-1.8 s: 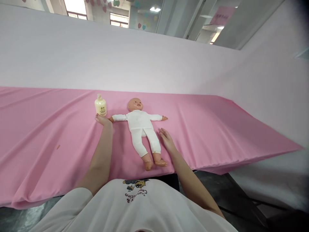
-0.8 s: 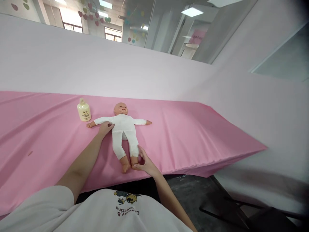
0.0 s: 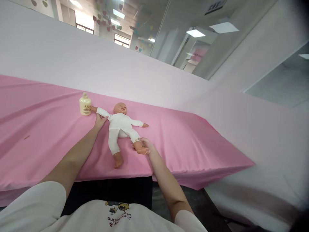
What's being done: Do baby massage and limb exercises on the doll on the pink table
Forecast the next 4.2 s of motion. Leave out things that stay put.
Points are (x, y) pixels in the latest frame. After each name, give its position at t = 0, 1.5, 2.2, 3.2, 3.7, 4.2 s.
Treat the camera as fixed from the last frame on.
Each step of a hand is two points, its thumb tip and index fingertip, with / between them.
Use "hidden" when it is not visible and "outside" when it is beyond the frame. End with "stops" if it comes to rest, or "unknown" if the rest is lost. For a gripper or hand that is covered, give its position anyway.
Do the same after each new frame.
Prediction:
left hand: (109, 116)/(103, 111) (108, 115)/(104, 113) (109, 119)/(111, 114) (104, 114)/(101, 113) (109, 117)/(108, 114) (111, 122)/(117, 119)
right hand: (136, 137)/(132, 140) (140, 137)/(128, 141) (146, 138)/(132, 142) (140, 147)/(123, 149) unknown

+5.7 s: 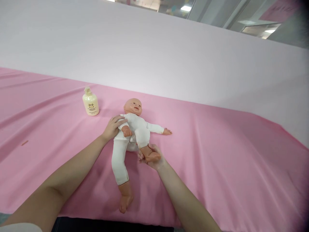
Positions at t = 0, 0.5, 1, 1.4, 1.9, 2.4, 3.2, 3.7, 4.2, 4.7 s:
left hand: (120, 124)/(127, 121) (117, 117)/(114, 115) (110, 112)/(108, 112) (123, 122)/(124, 114) (123, 122)/(124, 116) (111, 112)/(108, 111) (122, 122)/(125, 115) (123, 122)/(125, 117) (113, 113)/(110, 112) (115, 116)/(115, 111)
right hand: (147, 144)/(138, 147) (156, 169)/(132, 165) (166, 192)/(137, 182) (153, 152)/(139, 149) (153, 145)/(141, 148) (153, 178)/(133, 171) (156, 153)/(141, 152) (151, 144)/(140, 146) (145, 187)/(130, 174) (165, 170)/(144, 169)

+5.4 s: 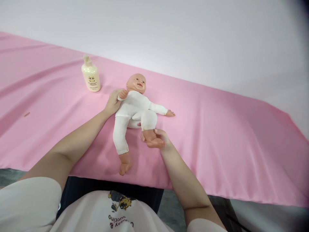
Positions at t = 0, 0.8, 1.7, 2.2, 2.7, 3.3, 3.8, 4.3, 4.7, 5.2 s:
left hand: (125, 98)/(125, 93) (114, 90)/(113, 88) (125, 99)/(125, 93) (113, 89)/(110, 88) (120, 95)/(120, 88) (124, 99)/(126, 93) (113, 89)/(111, 86) (122, 97)/(123, 88) (126, 103)/(131, 97) (117, 91)/(116, 87)
right hand: (154, 130)/(138, 127) (171, 161)/(144, 152) (156, 127)/(142, 125) (152, 160)/(137, 151) (160, 136)/(142, 132) (154, 130)/(141, 124) (149, 159)/(132, 145) (159, 134)/(141, 133) (149, 121)/(145, 124) (150, 155)/(132, 143)

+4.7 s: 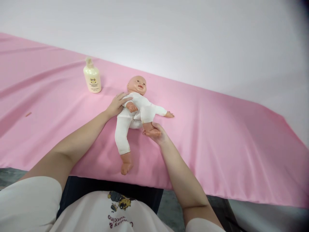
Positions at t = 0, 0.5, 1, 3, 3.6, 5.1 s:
left hand: (126, 104)/(132, 99) (118, 92)/(117, 88) (119, 95)/(118, 87) (90, 93)/(92, 88) (106, 108)/(99, 97) (124, 126)/(126, 116)
right hand: (149, 122)/(145, 125) (150, 155)/(132, 143) (164, 146)/(139, 143) (159, 113)/(156, 111) (170, 113)/(165, 109) (160, 106)/(157, 103)

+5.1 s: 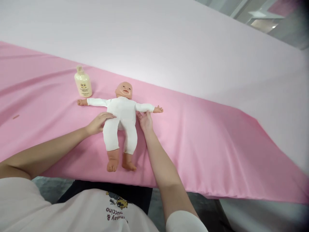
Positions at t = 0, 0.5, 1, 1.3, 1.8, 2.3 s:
right hand: (148, 110)/(145, 107) (141, 106)/(143, 106) (132, 111)/(134, 106) (149, 108)/(147, 109) (137, 109)/(138, 108) (137, 109)/(138, 108)

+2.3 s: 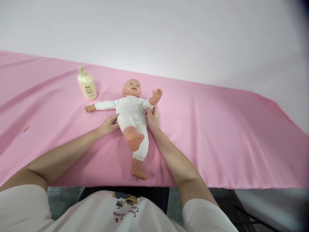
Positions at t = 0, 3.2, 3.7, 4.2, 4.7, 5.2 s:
right hand: (147, 107)/(148, 106) (155, 106)/(157, 107) (144, 112)/(143, 106) (144, 111)/(150, 101) (155, 104)/(157, 105) (141, 112)/(140, 107)

